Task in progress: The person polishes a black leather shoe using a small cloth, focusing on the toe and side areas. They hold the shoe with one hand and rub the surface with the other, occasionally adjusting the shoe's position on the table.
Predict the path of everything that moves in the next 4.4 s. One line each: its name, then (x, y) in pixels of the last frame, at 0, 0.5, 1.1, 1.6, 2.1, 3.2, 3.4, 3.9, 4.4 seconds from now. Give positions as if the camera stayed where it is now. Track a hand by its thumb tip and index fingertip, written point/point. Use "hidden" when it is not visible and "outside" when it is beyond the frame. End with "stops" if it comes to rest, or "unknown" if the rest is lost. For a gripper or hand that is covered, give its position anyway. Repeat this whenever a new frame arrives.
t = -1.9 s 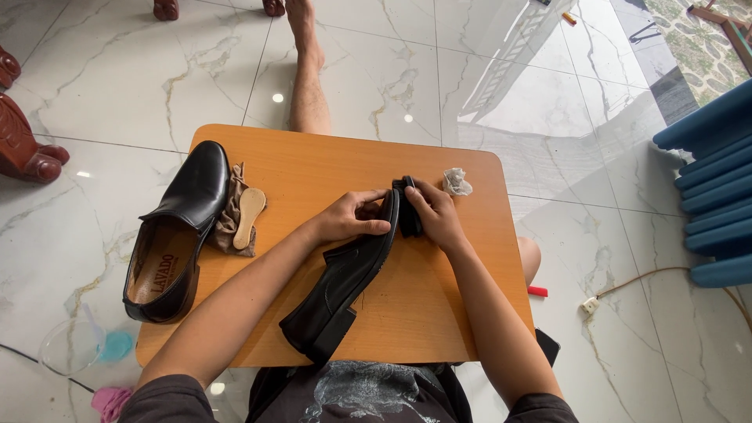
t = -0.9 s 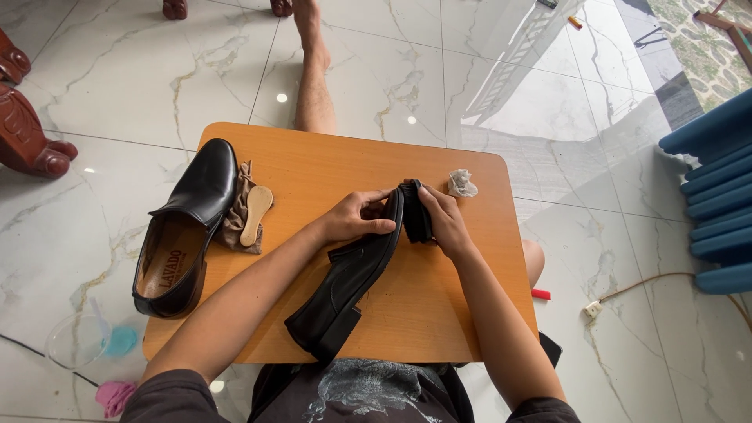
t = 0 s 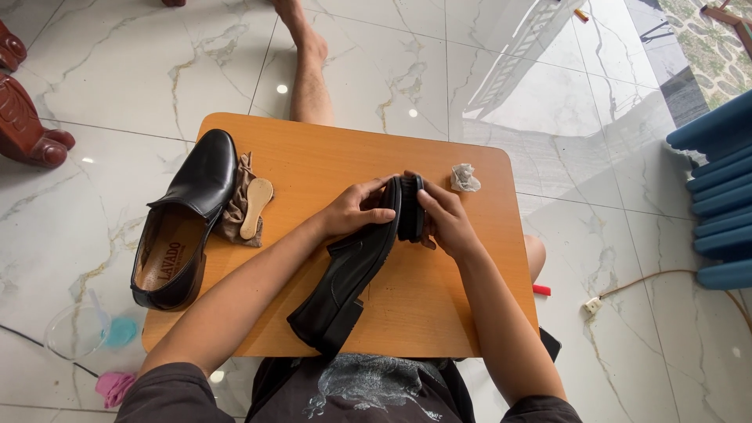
black leather loafer: (349, 269) (347, 259) (345, 252) (344, 254) (336, 258) (338, 254) (334, 247) (334, 244) (329, 222)
small black shoe brush: (410, 208) (402, 204) (400, 207) (399, 206) (388, 215) (386, 180) (382, 189) (373, 198) (359, 207)
left hand: (395, 212)/(402, 175) (383, 197)/(395, 173) (377, 191)/(392, 179) (380, 193)/(394, 180) (375, 196)/(396, 173) (378, 196)/(394, 176) (367, 187)/(389, 158) (354, 178)/(365, 147) (330, 156)/(335, 126)
right hand: (425, 191)/(410, 173) (418, 193)/(413, 191) (409, 197)/(408, 187) (402, 211)/(407, 176) (373, 238)/(391, 188) (396, 177)/(393, 151) (381, 202)/(389, 160) (379, 207)/(379, 174) (364, 222)/(362, 186)

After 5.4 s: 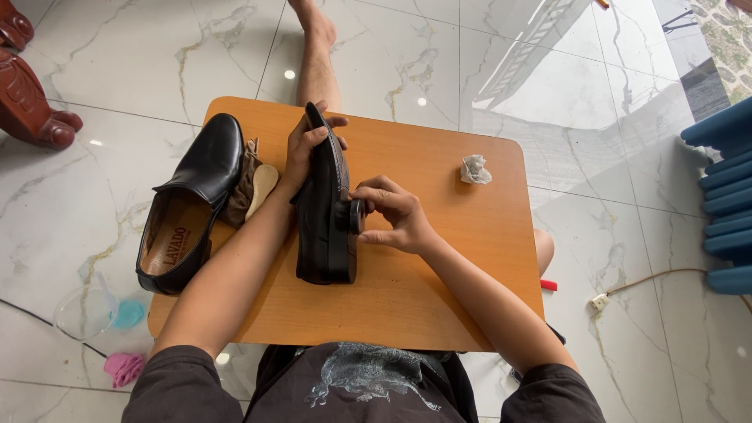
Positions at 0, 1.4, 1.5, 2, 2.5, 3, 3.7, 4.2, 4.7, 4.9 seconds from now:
black leather loafer: (324, 199) (323, 231) (323, 238) (321, 246) stops
small black shoe brush: (350, 216) (378, 182) (385, 180) (390, 178) (385, 188) (386, 190) (377, 205) (383, 192) (378, 203) (383, 192)
left hand: (322, 129)/(322, 103) (359, 158)/(383, 146) (365, 173)/(382, 161) (369, 189)/(388, 170) (375, 192)/(397, 174) (368, 183)/(385, 169) (365, 181)/(387, 166) (360, 182)/(377, 167) (367, 184)/(386, 169) (362, 183)/(378, 171)
right hand: (352, 240)/(349, 192) (375, 198)/(388, 159) (392, 180)/(391, 155) (398, 173)/(397, 153) (389, 193)/(389, 160) (387, 192)/(391, 163) (374, 202)/(380, 180) (388, 179)/(389, 169) (378, 196)/(385, 177) (389, 180)/(390, 172)

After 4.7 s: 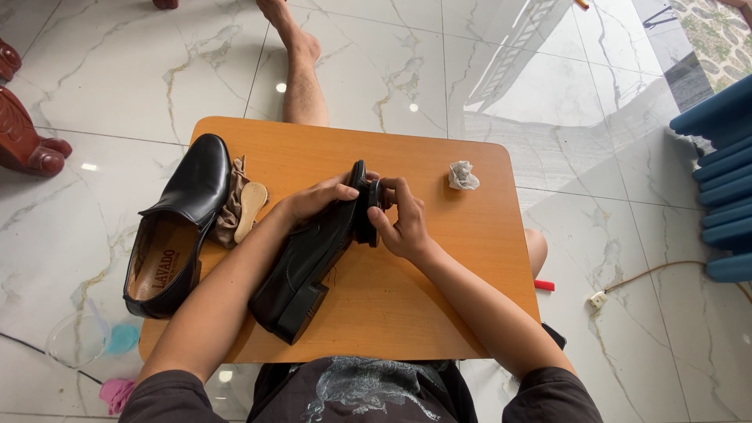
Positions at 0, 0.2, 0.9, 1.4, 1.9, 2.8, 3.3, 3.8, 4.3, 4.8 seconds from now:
small black shoe brush: (369, 213) (373, 202) (376, 189) (373, 179) (373, 181) (379, 181) (376, 180) (386, 171) stops
left hand: (357, 195)/(376, 179) (352, 194)/(368, 181) (355, 199)/(372, 180) (359, 201)/(377, 188) (360, 206)/(379, 181) (364, 205)/(382, 184) (364, 204)/(377, 192) (371, 198)/(383, 190) (367, 198)/(374, 196) (370, 204)/(376, 198)
right hand: (368, 206)/(374, 187) (379, 190)/(380, 182) (384, 185)/(384, 161) (384, 188)/(381, 151) (378, 190)/(383, 154) (384, 187)/(390, 150) (381, 185)/(383, 151) (391, 151)/(380, 159) (384, 158)/(378, 164) (393, 158)/(377, 150)

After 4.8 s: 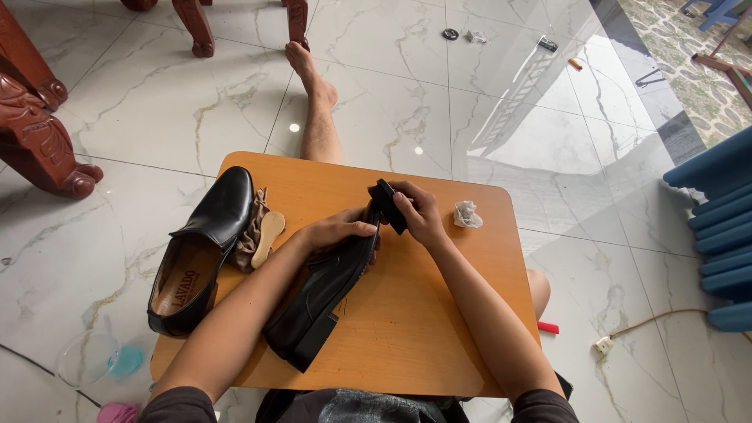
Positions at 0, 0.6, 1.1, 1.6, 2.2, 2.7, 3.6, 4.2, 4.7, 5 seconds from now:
small black shoe brush: (388, 206) (391, 208) (393, 215) (387, 212) (404, 237) (402, 220) (392, 209) (402, 228) (392, 213) (393, 208)
right hand: (398, 192)/(383, 185) (399, 186)/(388, 201) (398, 194)/(398, 206) (395, 193)/(395, 203) (405, 222)/(402, 217) (405, 201)/(409, 211) (402, 185)/(401, 198) (406, 209)/(406, 212) (398, 193)/(397, 202) (402, 188)/(405, 202)

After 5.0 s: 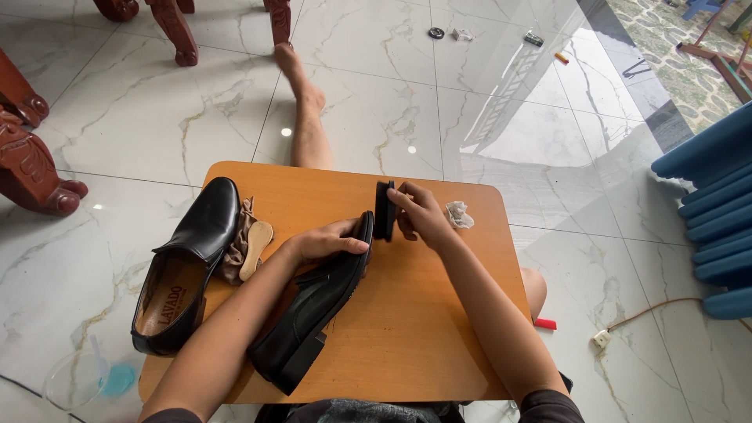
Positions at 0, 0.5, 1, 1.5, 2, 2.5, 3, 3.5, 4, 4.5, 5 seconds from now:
black leather loafer: (311, 305) (307, 307) (319, 293) (327, 287) (325, 290) (330, 286) (324, 287) (330, 289) (324, 293) stops
small black shoe brush: (384, 210) (376, 224) (361, 215) (362, 226) (360, 223) (364, 228) (364, 223) (363, 219) (365, 219) stops
left hand: (367, 250)/(371, 243) (363, 246)/(365, 240) (351, 222)/(343, 197) (348, 220)/(341, 178) (345, 214)/(336, 172) (343, 209)/(334, 166) (341, 212)/(343, 174) (352, 217)/(352, 176) (349, 220)/(356, 182) (352, 221)/(360, 186) (355, 222)/(363, 184)
right hand: (393, 190)/(397, 204) (380, 204)/(386, 211) (369, 196)/(364, 203) (365, 205)/(360, 215) (368, 202)/(354, 213) (365, 204)/(362, 228) (371, 201)/(358, 220) (369, 199)/(352, 200) (373, 200)/(357, 193) stops

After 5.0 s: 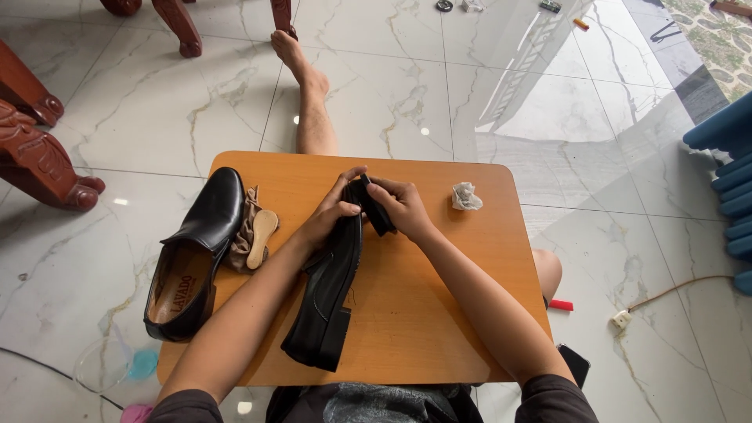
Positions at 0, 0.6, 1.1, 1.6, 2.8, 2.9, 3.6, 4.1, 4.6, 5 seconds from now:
small black shoe brush: (372, 204) (373, 210) (365, 207) (368, 209) (368, 206) (369, 209) (361, 201) (358, 207) (343, 213) (351, 203)
left hand: (358, 209)/(365, 170) (356, 211)/(364, 171) (354, 208)/(362, 168) (356, 211)/(363, 171) (355, 209)/(364, 172) (354, 209)/(360, 172) (362, 206)/(366, 168) (337, 185)/(355, 168) (322, 184)/(331, 170) (329, 185)/(337, 173)
right hand: (374, 186)/(364, 178) (377, 188)/(361, 192) (373, 186)/(358, 178) (372, 190)/(362, 185) (372, 190)/(362, 169) (371, 192)/(362, 173) (373, 192)/(362, 165) (368, 206)/(361, 178) (348, 216)/(341, 173) (360, 204)/(357, 176)

